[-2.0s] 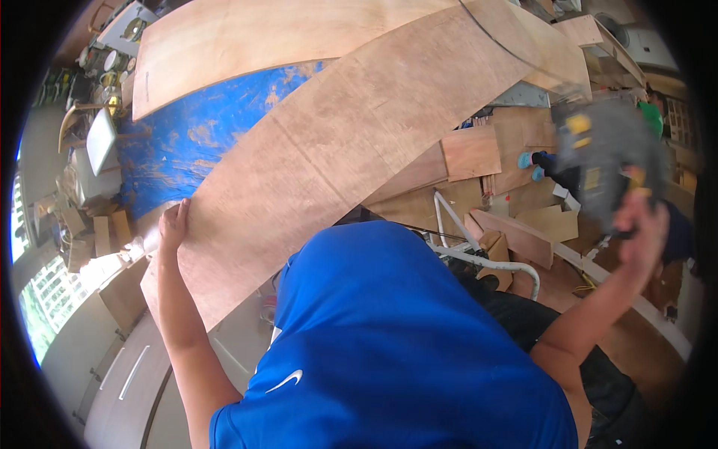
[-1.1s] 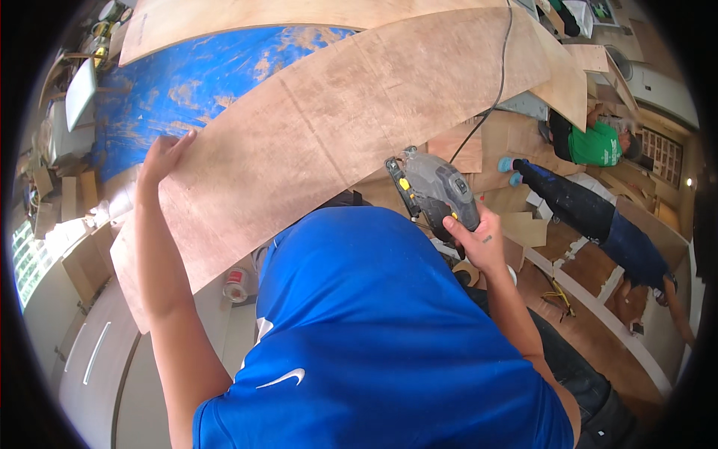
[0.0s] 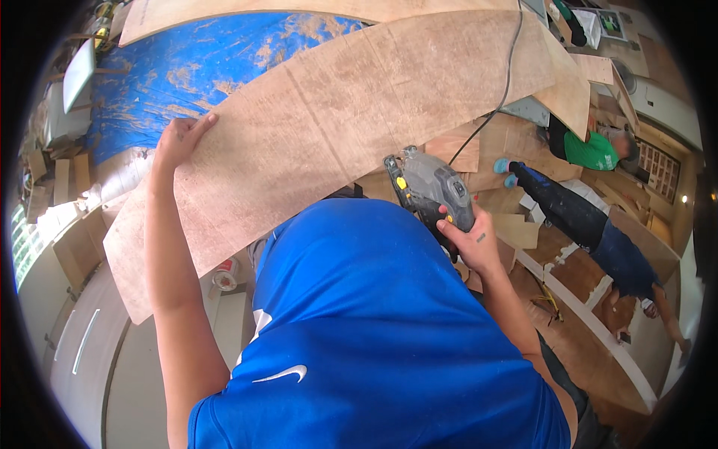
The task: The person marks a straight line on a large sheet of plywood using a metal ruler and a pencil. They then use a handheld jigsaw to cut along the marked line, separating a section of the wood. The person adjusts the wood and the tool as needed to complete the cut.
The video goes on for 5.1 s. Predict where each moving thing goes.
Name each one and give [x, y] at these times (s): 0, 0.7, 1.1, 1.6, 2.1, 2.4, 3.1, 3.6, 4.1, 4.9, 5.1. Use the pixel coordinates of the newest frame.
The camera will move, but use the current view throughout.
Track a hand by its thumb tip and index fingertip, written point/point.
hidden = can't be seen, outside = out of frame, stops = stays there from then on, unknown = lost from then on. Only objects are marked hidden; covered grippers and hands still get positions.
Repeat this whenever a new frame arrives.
right hand: [440, 224]/[442, 213] [444, 225]/[446, 210] [443, 225]/[445, 212] [442, 226]/[446, 216] [441, 223]/[443, 215] [439, 219]/[445, 210] [439, 219]/[446, 212] [438, 217]/[446, 205] [440, 207]/[448, 200] [440, 201]/[447, 196] [440, 200]/[446, 197]

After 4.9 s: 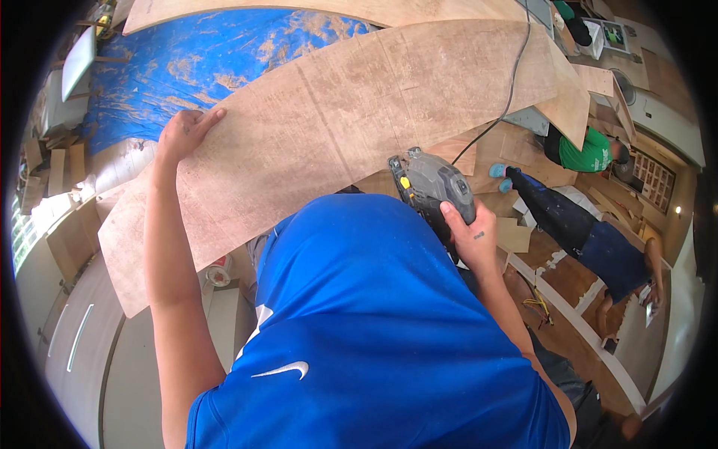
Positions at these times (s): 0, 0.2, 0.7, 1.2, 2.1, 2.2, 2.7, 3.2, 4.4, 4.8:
gray corded jigsaw: [433, 190] [432, 189] [433, 187] [434, 185] [433, 182] [433, 181] [433, 179] [432, 177] [431, 171] [431, 169]
right hand: [444, 205]/[450, 200] [443, 204]/[448, 201] [444, 200]/[451, 199] [445, 197]/[452, 199] [446, 192]/[451, 195] [446, 193]/[451, 195] [446, 189]/[452, 191] [444, 190]/[451, 188] [445, 181]/[452, 184] [445, 180]/[452, 182]

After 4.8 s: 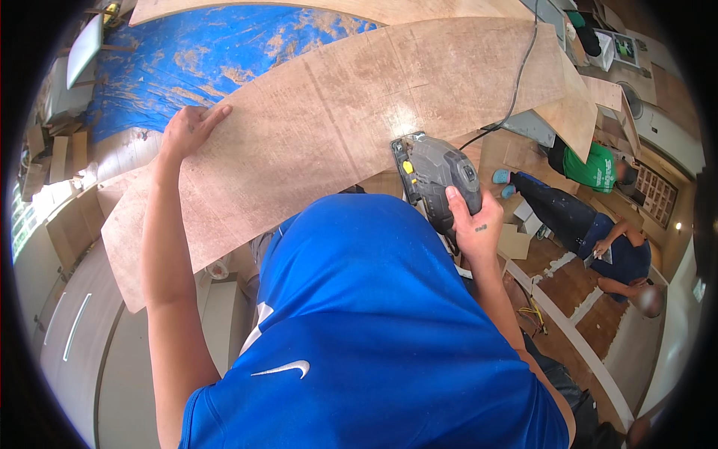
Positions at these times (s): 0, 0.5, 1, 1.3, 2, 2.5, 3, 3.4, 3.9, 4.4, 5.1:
gray corded jigsaw: [436, 176] [437, 174] [437, 172] [437, 170] [437, 167] [437, 164] [436, 162] [436, 160] [436, 158] stops

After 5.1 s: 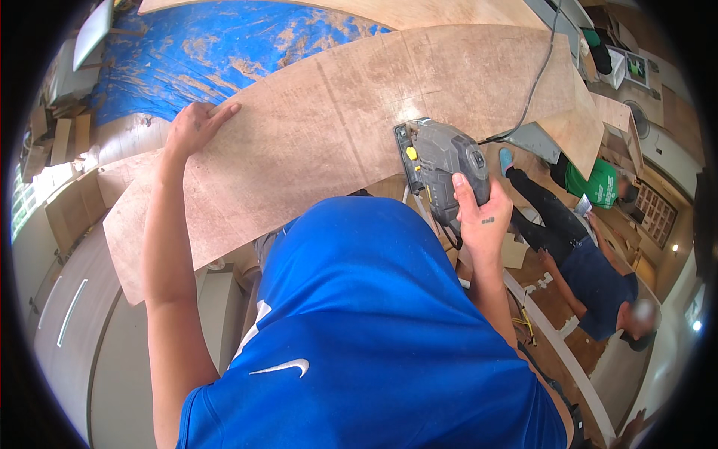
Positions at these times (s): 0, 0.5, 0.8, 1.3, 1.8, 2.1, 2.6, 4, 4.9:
gray corded jigsaw: [442, 166] [442, 165] [443, 163] [442, 160] [442, 160] [442, 158] [442, 157] [440, 151] [441, 147]
right hand: [456, 176]/[463, 183] [457, 174]/[463, 181] [458, 172]/[463, 179] [458, 171]/[463, 177] [457, 168]/[463, 175] [459, 165]/[463, 175] [459, 163]/[463, 172] [459, 155]/[462, 164] [459, 150]/[463, 159]

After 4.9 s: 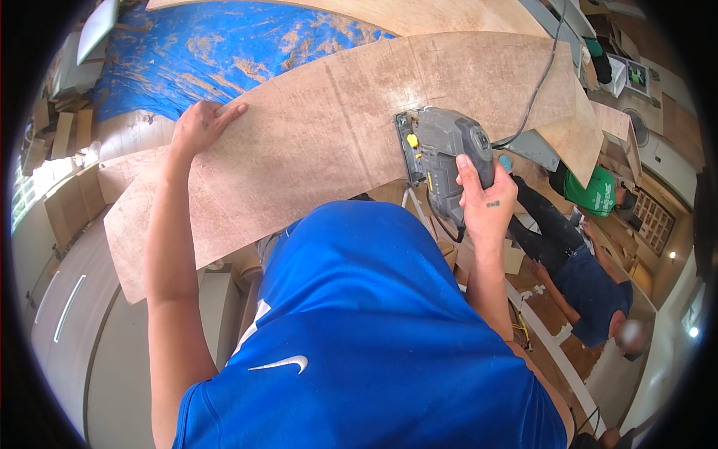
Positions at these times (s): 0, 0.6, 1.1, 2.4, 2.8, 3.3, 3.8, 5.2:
gray corded jigsaw: [444, 154] [444, 150] [444, 148] [443, 143] [443, 141] [442, 138] [442, 137] [441, 132]
right hand: [461, 157]/[465, 165] [461, 153]/[465, 162] [461, 150]/[465, 159] [461, 144]/[466, 154] [459, 142]/[465, 152] [460, 140]/[466, 148] [459, 136]/[467, 148] [458, 131]/[468, 140]

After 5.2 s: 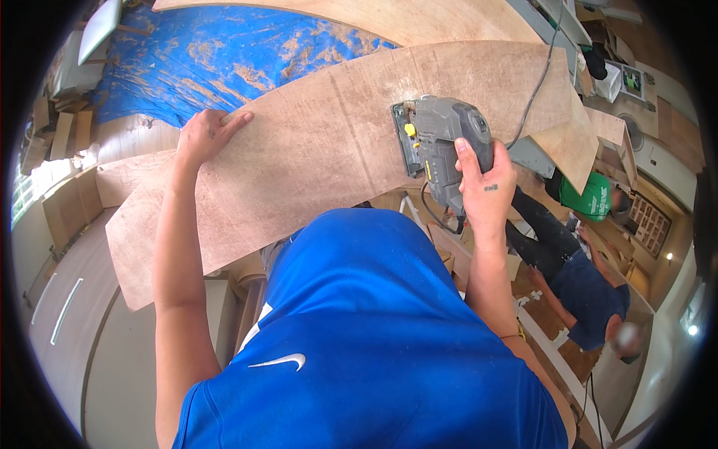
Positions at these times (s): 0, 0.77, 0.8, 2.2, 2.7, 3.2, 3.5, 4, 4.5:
gray corded jigsaw: [442, 143] [441, 141] [441, 141] [440, 136] [440, 135] [439, 133] stops
right hand: [459, 142]/[468, 151] [457, 141]/[468, 149] [458, 141]/[468, 148] [457, 131]/[467, 142] [457, 129]/[466, 140] [457, 128]/[468, 139] [457, 127]/[467, 137] stops

